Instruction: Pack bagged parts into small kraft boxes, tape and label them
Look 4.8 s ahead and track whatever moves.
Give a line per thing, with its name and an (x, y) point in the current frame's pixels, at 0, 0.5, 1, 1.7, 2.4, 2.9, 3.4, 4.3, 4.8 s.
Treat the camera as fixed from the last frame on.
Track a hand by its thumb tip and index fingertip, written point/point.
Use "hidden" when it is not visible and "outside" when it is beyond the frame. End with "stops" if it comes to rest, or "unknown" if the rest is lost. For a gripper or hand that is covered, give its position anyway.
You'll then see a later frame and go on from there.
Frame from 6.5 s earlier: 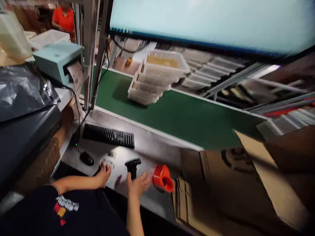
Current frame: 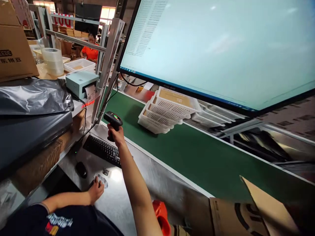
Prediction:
black handheld barcode scanner: (113, 123) (114, 124) (135, 202) (137, 209) stops
small clear plastic parts bag: (102, 181) (102, 181) (102, 181) (116, 189) (121, 196) (118, 196) (120, 195) (124, 193) (126, 195)
small metal part: (106, 172) (106, 172) (106, 172) (106, 172) (106, 172) (106, 172) (109, 172) (118, 187) (120, 190)
right hand: (107, 125)/(109, 127) (108, 127)/(110, 125) (132, 205)/(134, 201) (118, 187)/(117, 184) (121, 196)/(121, 194) (118, 197)/(119, 196) unknown

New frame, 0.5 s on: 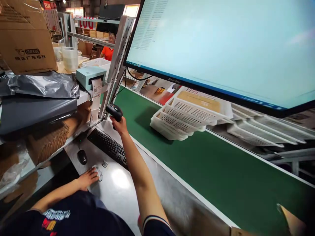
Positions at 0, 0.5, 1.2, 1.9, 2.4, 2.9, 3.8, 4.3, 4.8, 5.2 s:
black handheld barcode scanner: (115, 114) (128, 195) (129, 201) stops
small clear plastic parts bag: (98, 173) (98, 173) (110, 176) (112, 181) (110, 182) (112, 181) (116, 179) (117, 182) (115, 185) (116, 182)
small metal part: (105, 164) (105, 164) (105, 164) (105, 164) (105, 164) (108, 162) (112, 174) (113, 176) (110, 179) (111, 172)
left hand: (86, 192)/(95, 177) (93, 176)/(92, 177) (106, 176)/(106, 176) (114, 180)/(112, 178) (109, 182)/(109, 178) (110, 169)/(110, 165) (114, 182)/(116, 178) (114, 184)/(117, 181) (112, 188)/(115, 184) (112, 185)/(118, 174)
right hand: (109, 116)/(112, 116) (124, 196)/(129, 195) (112, 174)/(113, 174) (113, 181)/(114, 180) (110, 181)/(112, 183) unknown

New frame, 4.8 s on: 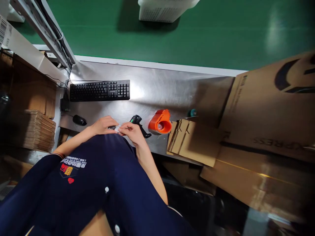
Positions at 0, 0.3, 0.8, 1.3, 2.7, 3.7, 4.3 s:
small metal part: (112, 128) (108, 123) (111, 121) (112, 122) (105, 130) (113, 130) (113, 129)
left hand: (117, 133)/(119, 127) (115, 132)/(117, 118) (114, 125)/(113, 121) (114, 126)/(114, 122) (111, 134)/(116, 131) (113, 129)/(111, 126) (114, 128)/(112, 126)
right hand: (117, 130)/(121, 129) (117, 128)/(121, 128) (116, 128)/(117, 128) (116, 127)/(119, 127) (107, 129)/(112, 129) (115, 130)/(119, 129) (113, 129)/(116, 126)

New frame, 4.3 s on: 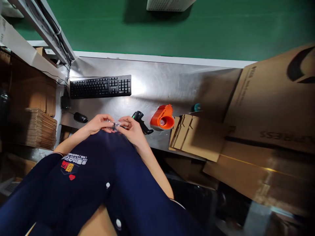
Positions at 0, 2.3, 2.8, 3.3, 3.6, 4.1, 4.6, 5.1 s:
small clear plastic parts bag: (116, 126) (113, 125) (124, 118) (114, 124) (115, 124) (121, 120) (121, 109) (121, 109)
small flattened kraft box: (203, 138) (203, 138) (203, 138) (203, 138) (203, 138) (203, 138) (219, 139) (133, 123)
left hand: (115, 124)/(114, 123) (121, 132)/(119, 127) (128, 116)/(122, 114) (115, 118)/(112, 119) (117, 119)/(114, 120) (128, 116)/(122, 115) (115, 106)/(116, 99) (121, 128)/(127, 120)
right hand: (114, 126)/(118, 122) (114, 125)/(118, 129) (127, 120)/(126, 121) (120, 121)/(119, 124) (120, 122)/(119, 124) (148, 120)/(150, 115) (207, 152)/(208, 139) (154, 120)/(156, 109)

